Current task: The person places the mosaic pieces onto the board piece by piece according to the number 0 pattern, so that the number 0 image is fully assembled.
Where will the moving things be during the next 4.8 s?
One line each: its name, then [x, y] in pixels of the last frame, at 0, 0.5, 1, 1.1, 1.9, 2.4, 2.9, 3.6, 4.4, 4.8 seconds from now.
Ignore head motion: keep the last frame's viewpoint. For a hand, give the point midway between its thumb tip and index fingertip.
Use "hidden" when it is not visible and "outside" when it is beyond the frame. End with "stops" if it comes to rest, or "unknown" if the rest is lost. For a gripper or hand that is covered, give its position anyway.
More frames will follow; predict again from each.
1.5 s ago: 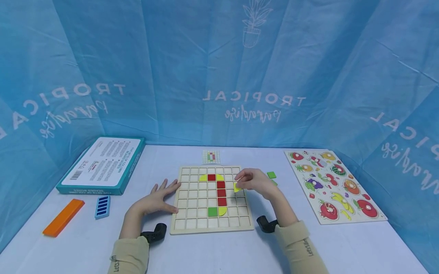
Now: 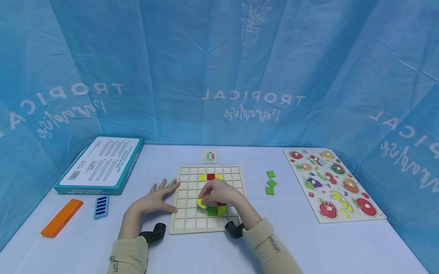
right hand: [197, 200] [197, 207] [198, 208] [198, 208] [210, 185] [226, 177] [244, 174] [260, 176] [264, 181] [260, 174]

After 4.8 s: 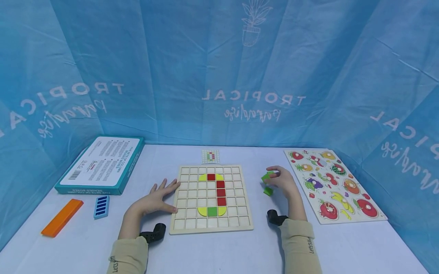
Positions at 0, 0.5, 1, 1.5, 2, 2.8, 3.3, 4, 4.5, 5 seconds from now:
green square mosaic tile: [266, 178] [256, 173] [248, 175] [235, 176] [215, 179] [202, 184] stops
right hand: [260, 174] [252, 171] [242, 172] [228, 172] [210, 176] [199, 181] [200, 183] [208, 174] [222, 170] [236, 169]

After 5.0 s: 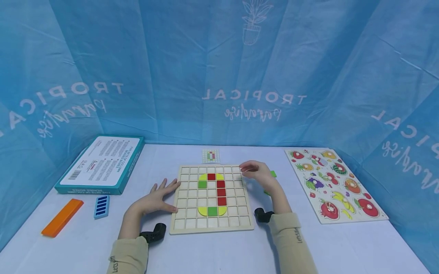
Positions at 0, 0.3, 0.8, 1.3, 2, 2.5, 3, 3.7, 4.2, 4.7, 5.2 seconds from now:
green square mosaic tile: [273, 174] [273, 174] [272, 174] [271, 174] [271, 176] [262, 172] [250, 170] [238, 172] [225, 174] [211, 179] [202, 190]
right hand: [236, 169] [246, 169] [260, 168] [265, 174] [264, 175] [257, 170] [246, 168] [233, 169] [221, 171] [206, 177] [199, 187]

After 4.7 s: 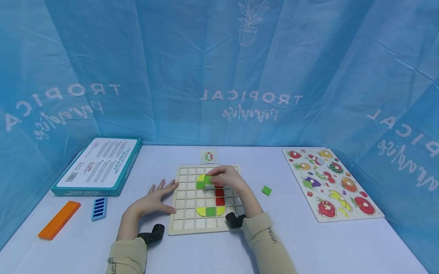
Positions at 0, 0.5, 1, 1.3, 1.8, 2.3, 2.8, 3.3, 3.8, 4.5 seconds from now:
green square mosaic tile: [209, 180] [200, 190] stops
right hand: [204, 177] [197, 187] [198, 190] [198, 190] [202, 185] [218, 179] [234, 174] [245, 173] [255, 176] [259, 187]

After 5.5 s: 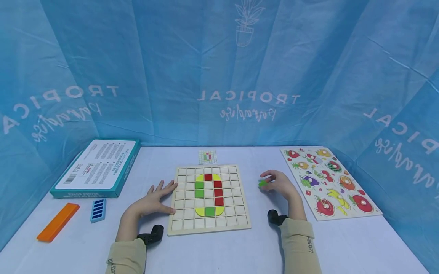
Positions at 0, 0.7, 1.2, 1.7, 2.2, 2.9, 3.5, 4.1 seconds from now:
green square mosaic tile: [263, 183] [255, 176] [246, 175] [238, 177] [228, 179] [207, 187] [198, 200] hidden
right hand: [256, 182] [251, 175] [242, 173] [232, 174] [222, 177] [202, 186] [195, 197] unknown

